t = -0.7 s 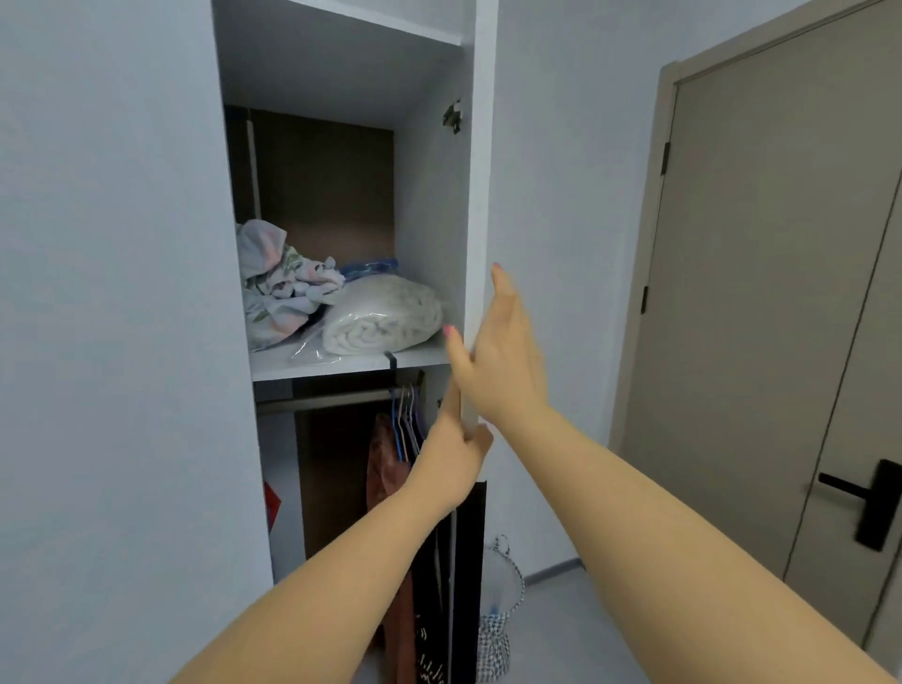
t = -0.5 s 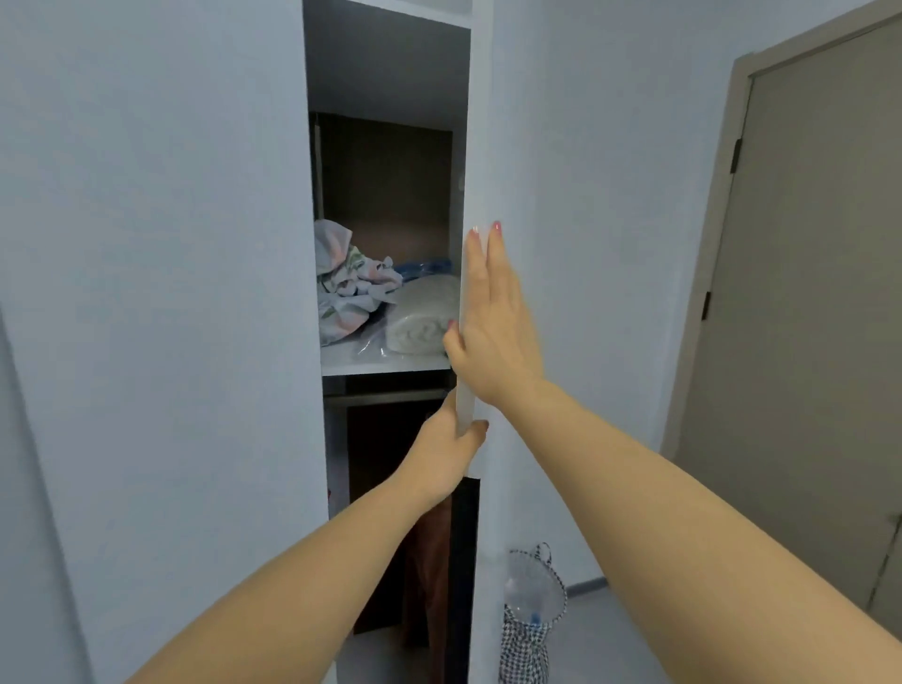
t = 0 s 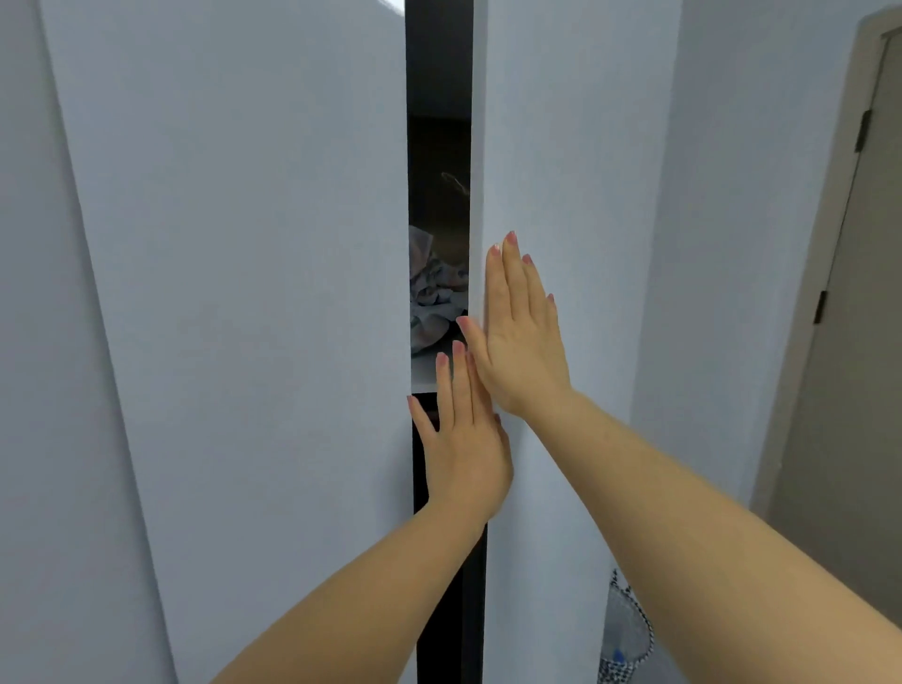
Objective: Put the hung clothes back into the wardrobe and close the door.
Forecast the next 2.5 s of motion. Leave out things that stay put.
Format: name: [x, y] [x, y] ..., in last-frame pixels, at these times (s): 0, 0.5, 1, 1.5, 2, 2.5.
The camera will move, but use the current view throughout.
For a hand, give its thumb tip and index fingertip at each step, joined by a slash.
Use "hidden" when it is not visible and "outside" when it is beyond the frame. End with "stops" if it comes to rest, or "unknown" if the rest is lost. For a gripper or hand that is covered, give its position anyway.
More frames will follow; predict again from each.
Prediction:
white wardrobe door: [564, 303] [544, 296] [536, 295] [516, 299] stops
left hand: [490, 415]/[455, 355] [460, 391]/[432, 341] [442, 377]/[417, 332] [441, 371]/[414, 327] stops
right hand: [465, 312]/[500, 251] [442, 307]/[451, 255] [429, 305]/[432, 263] stops

